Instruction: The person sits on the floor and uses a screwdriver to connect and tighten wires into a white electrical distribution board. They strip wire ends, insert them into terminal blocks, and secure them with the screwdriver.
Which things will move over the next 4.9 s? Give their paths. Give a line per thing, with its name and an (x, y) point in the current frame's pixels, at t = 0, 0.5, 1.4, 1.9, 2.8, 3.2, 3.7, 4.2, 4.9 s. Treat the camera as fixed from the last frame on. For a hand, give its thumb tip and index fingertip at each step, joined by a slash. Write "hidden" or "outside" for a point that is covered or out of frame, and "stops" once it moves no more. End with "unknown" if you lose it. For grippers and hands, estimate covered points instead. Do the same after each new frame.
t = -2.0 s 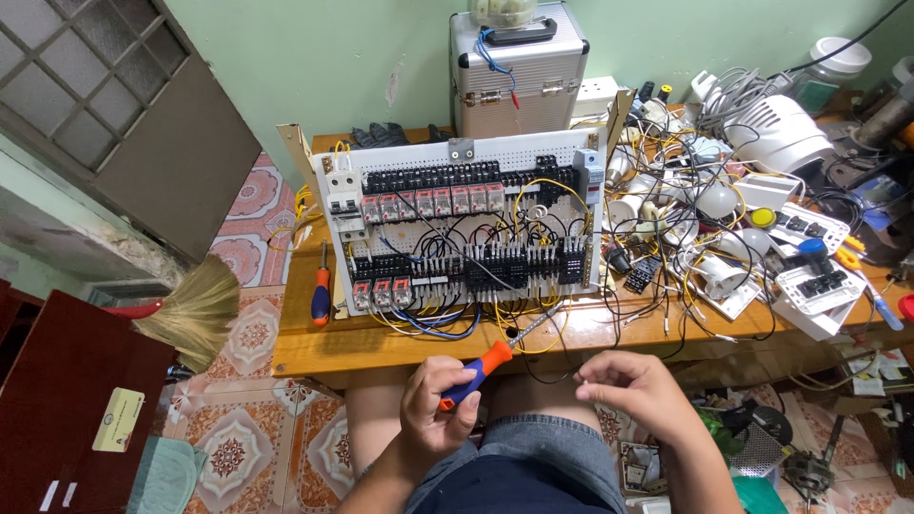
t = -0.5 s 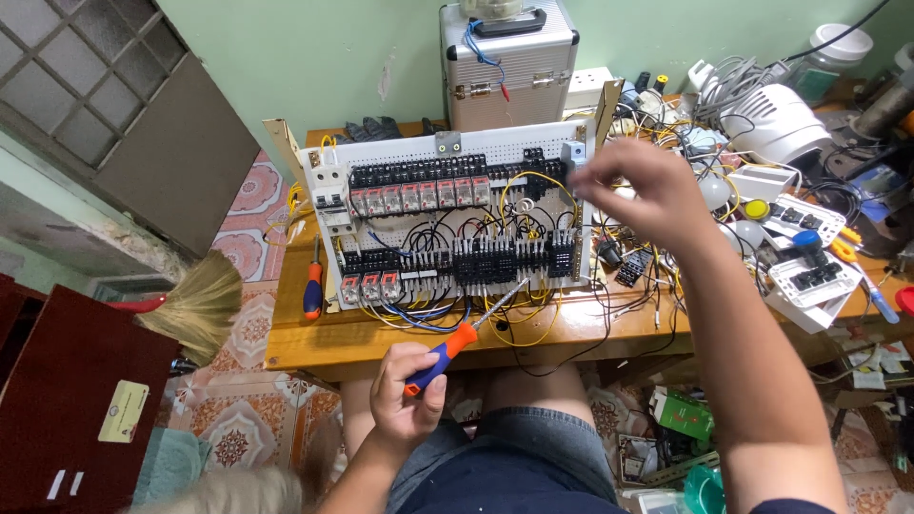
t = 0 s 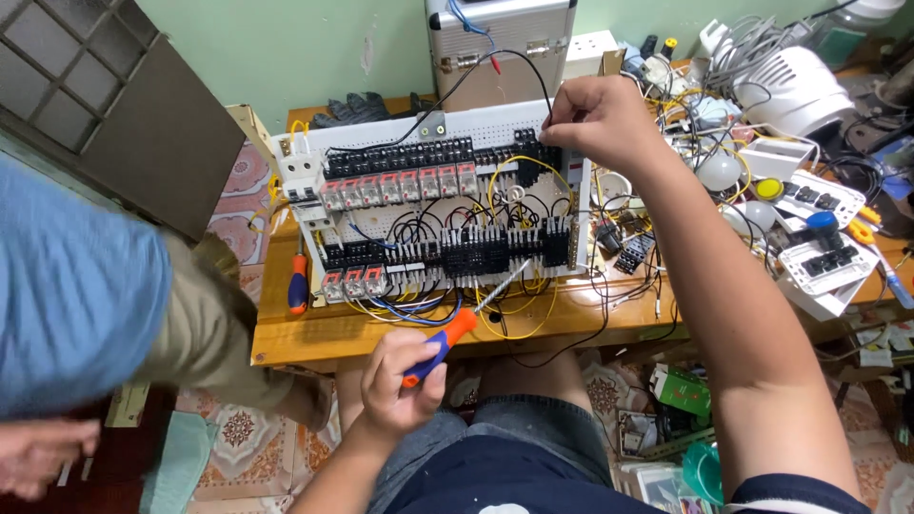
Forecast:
orange and blue screwdriver: (460, 326) (521, 238) (570, 177) (568, 180) (558, 186) (550, 189) (555, 185) (558, 190) (563, 197)
short black wire: (471, 70) (469, 82) (515, 66) (480, 68) (470, 77) (462, 62) (459, 64) (453, 66) (468, 65)
left hand: (440, 369)/(431, 348) (513, 284)/(511, 267) (578, 214)/(579, 195) (585, 192)/(582, 223) (576, 201)/(575, 212) (550, 221)/(560, 205) (569, 223)/(572, 214) (569, 213)/(580, 204) (575, 235)/(556, 173)
right hand: (544, 137)/(557, 135) (548, 137)/(553, 136) (546, 131)/(554, 128) (546, 135)/(556, 130) (534, 126)/(536, 121) (524, 124)/(526, 115) (524, 126)/(525, 117) (521, 127)/(525, 118) (538, 131)/(546, 128)

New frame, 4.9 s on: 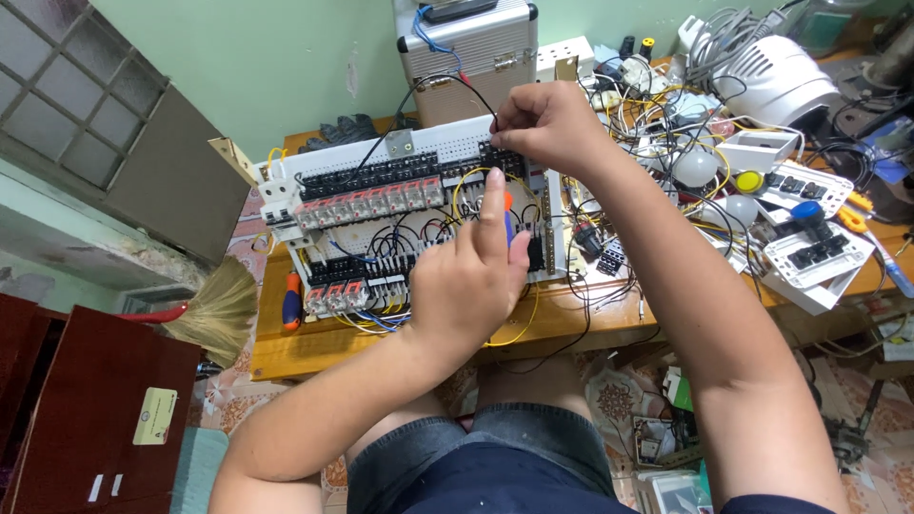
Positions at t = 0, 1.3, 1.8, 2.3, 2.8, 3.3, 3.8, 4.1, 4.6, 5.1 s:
orange and blue screwdriver: (507, 203) (522, 197) (520, 195) (522, 194) (517, 189) (525, 191) (524, 193) (521, 187) (510, 189) (512, 191)
short black wire: (420, 83) (431, 91) (428, 89) (429, 90) (429, 92) (429, 91) (427, 97) (432, 95) (431, 104) (432, 103)
left hand: (525, 239)/(494, 180) (539, 236)/(514, 178) (529, 241)/(511, 175) (527, 237)/(516, 176) (531, 232)/(527, 182) (547, 241)/(538, 189) (547, 231)/(526, 193) (540, 229)/(535, 180) (532, 227)/(531, 176) (547, 232)/(534, 182)

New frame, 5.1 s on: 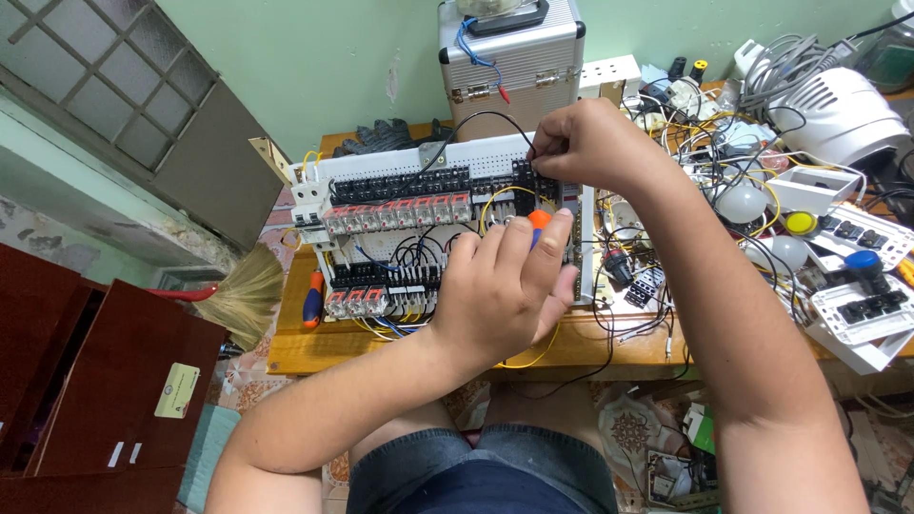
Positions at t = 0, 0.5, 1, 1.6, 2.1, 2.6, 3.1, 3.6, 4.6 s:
orange and blue screwdriver: (538, 220) (534, 222) (542, 211) (545, 224) (537, 224) (538, 219) (525, 214) (529, 224) (537, 244)
left hand: (572, 265)/(563, 213) (566, 261)/(562, 202) (557, 265)/(591, 232) (555, 272)/(594, 257) (549, 255)/(582, 259) (544, 257)/(575, 255) (527, 262)/(572, 237) (531, 265)/(564, 227) (555, 268)/(574, 233)

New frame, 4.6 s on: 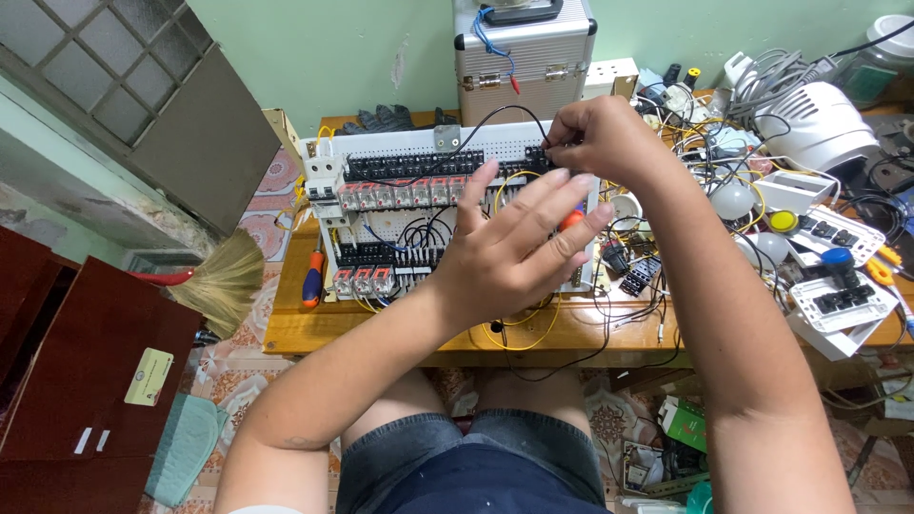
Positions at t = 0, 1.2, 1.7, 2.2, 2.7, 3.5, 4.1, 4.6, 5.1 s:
orange and blue screwdriver: (570, 218) (461, 272) (244, 332) (357, 368) (444, 420) (370, 397) (376, 402) (376, 398) (379, 395)
short black wire: (481, 120) (479, 93) (471, 105) (476, 91) stops
left hand: (585, 242)/(607, 208) (418, 294)/(406, 277) (224, 342)/(233, 327) (331, 388)/(342, 375) (433, 447)/(448, 413) (379, 407)/(375, 393) (387, 411)/(377, 398) (387, 405)/(379, 392) (390, 401)/(381, 387)
right hand: (557, 156)/(554, 154) (547, 149)/(542, 143) (537, 134)/(538, 119) (523, 279)/(514, 280) (433, 460)/(427, 453) (586, 360)/(583, 356) (625, 307)/(618, 310) (450, 415)/(443, 405) (457, 427)/(467, 414)

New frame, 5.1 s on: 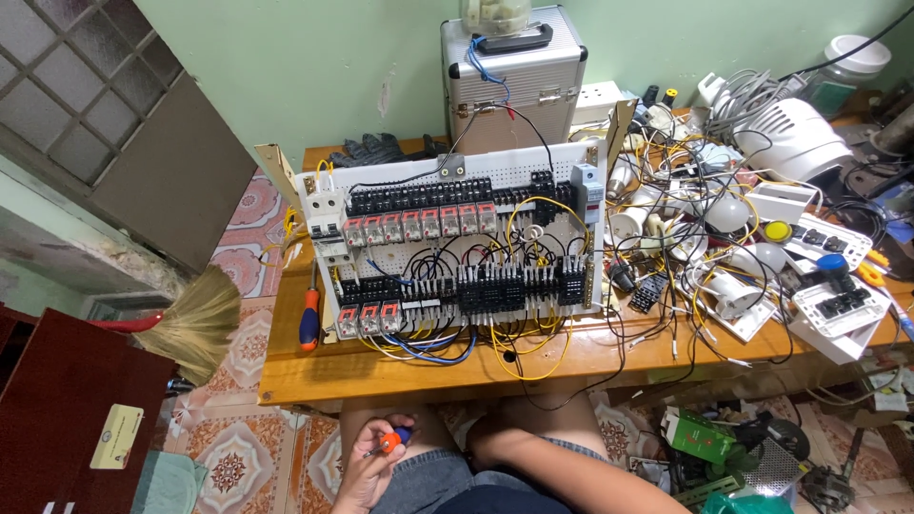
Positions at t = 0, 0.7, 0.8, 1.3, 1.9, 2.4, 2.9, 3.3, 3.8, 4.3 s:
right hand: (471, 467)/(480, 452) (470, 458)/(470, 450) (470, 458)/(470, 451) stops

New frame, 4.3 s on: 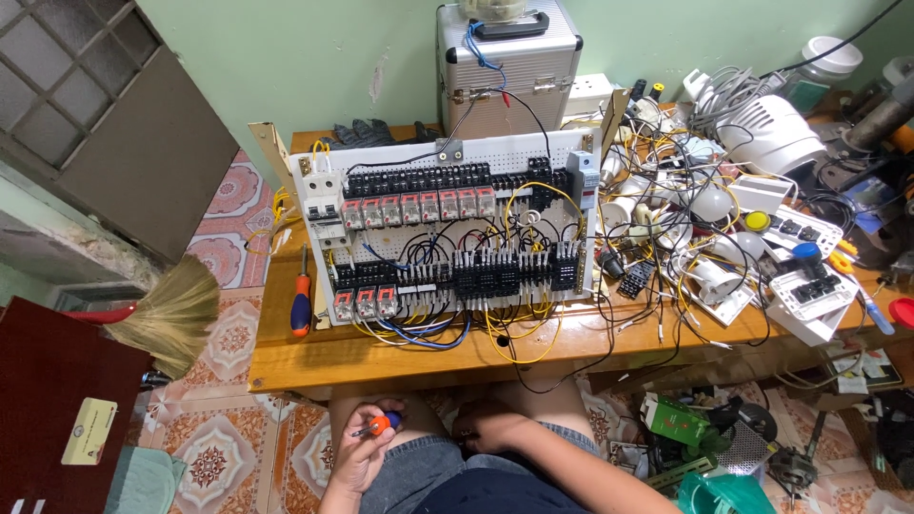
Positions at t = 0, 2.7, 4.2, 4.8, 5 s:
long black wire: hidden hidden (684, 218) (713, 171) (754, 85)
right hand: (469, 446)/(453, 435) (667, 257)/(674, 207) (714, 164)/(706, 150) (767, 120)/(765, 101) (819, 49)/(824, 33)

